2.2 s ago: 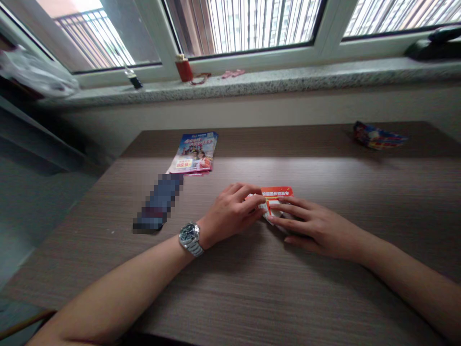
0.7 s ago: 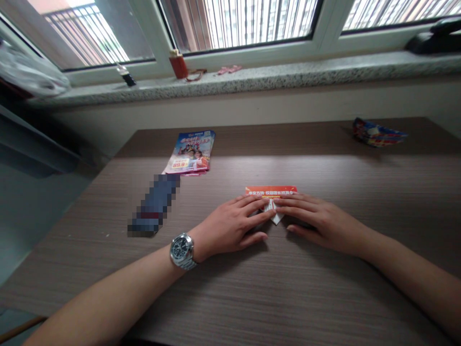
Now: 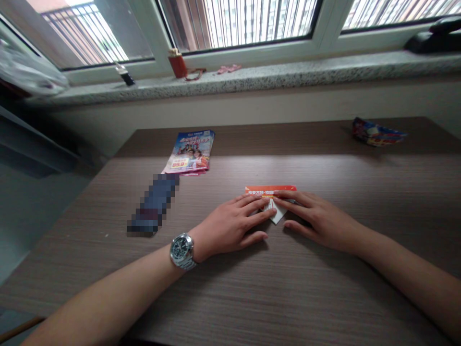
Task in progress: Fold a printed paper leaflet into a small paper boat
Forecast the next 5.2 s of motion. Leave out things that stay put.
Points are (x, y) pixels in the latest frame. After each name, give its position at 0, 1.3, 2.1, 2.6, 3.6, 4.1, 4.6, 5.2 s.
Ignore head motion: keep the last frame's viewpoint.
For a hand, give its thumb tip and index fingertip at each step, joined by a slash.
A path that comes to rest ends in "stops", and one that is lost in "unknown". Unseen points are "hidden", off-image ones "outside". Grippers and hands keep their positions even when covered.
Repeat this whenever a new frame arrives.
left hand: (268, 239)/(277, 212) (270, 243)/(279, 211) (268, 247)/(281, 219) (265, 241)/(280, 220) (265, 241)/(282, 223) (265, 236)/(279, 218) (265, 235)/(279, 218) (261, 232)/(278, 215)
right hand: (287, 223)/(273, 202) (285, 220)/(271, 198) (285, 220)/(271, 199) (286, 221)/(272, 199) (286, 222)/(271, 199) (288, 220)/(271, 198) (291, 225)/(274, 210) (293, 237)/(274, 214)

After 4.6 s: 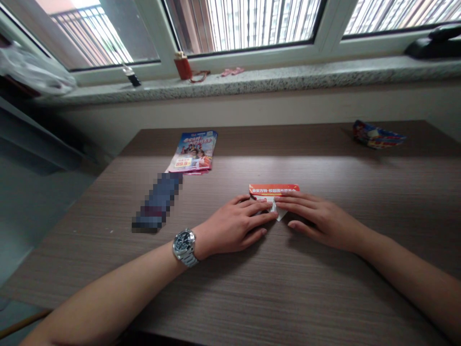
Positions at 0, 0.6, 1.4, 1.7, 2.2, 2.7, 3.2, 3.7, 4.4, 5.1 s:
folded printed paper leaflet: (275, 199) (274, 199) (275, 198) (271, 193) (265, 201) (270, 205) stops
right hand: (292, 224)/(275, 209) (293, 235)/(275, 213) (292, 234)/(279, 219) (292, 224)/(283, 211) (292, 215)/(283, 210) (294, 194)/(295, 196) (290, 194)/(292, 196) (288, 204)/(291, 206) (283, 229)/(287, 229) (293, 200)/(293, 203)

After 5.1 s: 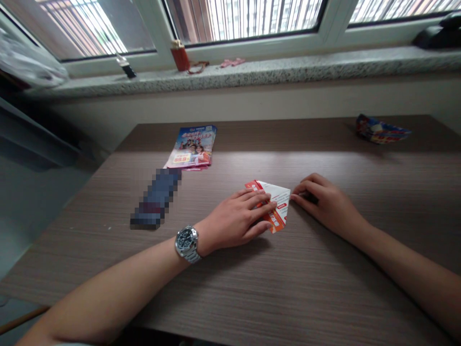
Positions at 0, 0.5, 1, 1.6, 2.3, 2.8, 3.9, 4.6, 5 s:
folded printed paper leaflet: (272, 202) (271, 202) (271, 201) (273, 201) (269, 195) (267, 193) (269, 195) (272, 201) (273, 201)
left hand: (271, 226)/(278, 205) (268, 220)/(278, 205) (268, 221)/(278, 205) (268, 221)/(279, 206) (267, 220)/(275, 201) (268, 219)/(269, 195) (259, 204)/(265, 190) (260, 201)/(260, 185) (260, 200)/(260, 185)
right hand: (295, 196)/(294, 199) (292, 191)/(294, 194) (287, 210)/(293, 214) (295, 203)/(295, 207) (291, 212)/(281, 200) (289, 221)/(275, 205) (290, 219)/(275, 206) (283, 205)/(281, 194) (282, 204)/(280, 187)

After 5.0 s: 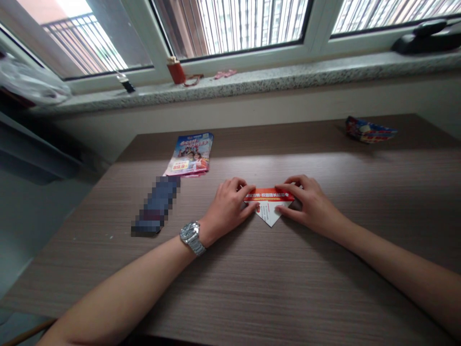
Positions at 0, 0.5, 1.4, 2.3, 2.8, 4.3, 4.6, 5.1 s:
left hand: (257, 204)/(256, 189) (257, 204)/(256, 192) (259, 207)/(263, 199) (263, 214)/(269, 203) (263, 215)/(269, 204) (263, 226)/(273, 205) (268, 237)/(275, 207) (270, 238)/(275, 206)
right hand: (279, 207)/(276, 190) (279, 207)/(279, 195) (279, 210)/(272, 203) (282, 216)/(272, 209) (279, 217)/(270, 199) (283, 220)/(271, 204) (282, 218)/(270, 201) (279, 219)/(269, 199)

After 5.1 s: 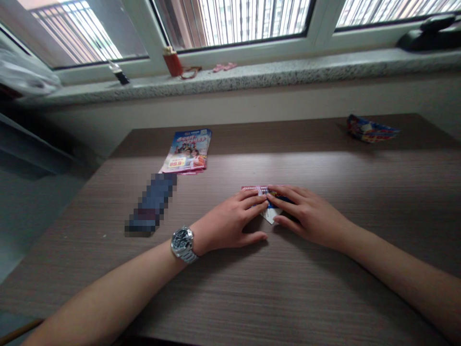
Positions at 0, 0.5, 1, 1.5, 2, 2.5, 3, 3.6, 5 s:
left hand: (268, 239)/(274, 206) (268, 238)/(273, 206) (270, 240)/(276, 205) (268, 237)/(277, 213) stops
right hand: (278, 218)/(267, 198) (281, 218)/(270, 198) (282, 215)/(273, 198) (286, 209)/(274, 197) (286, 207)/(271, 194) (284, 194)/(287, 194) (273, 193)/(279, 196) (275, 186)/(279, 189) (274, 176)/(278, 179)

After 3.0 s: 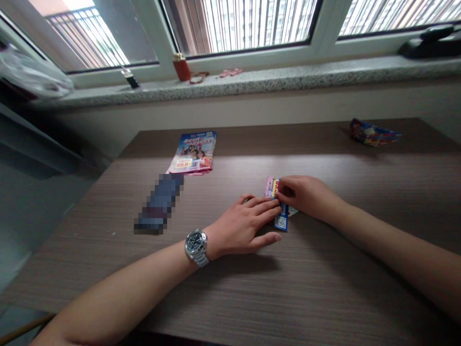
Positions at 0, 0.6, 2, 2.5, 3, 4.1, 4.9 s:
right hand: (278, 193)/(284, 197) (280, 187)/(284, 190) (279, 177)/(283, 180) (281, 197)/(280, 196) (280, 196)/(281, 196) (281, 216)/(285, 215) (278, 211)/(286, 213)

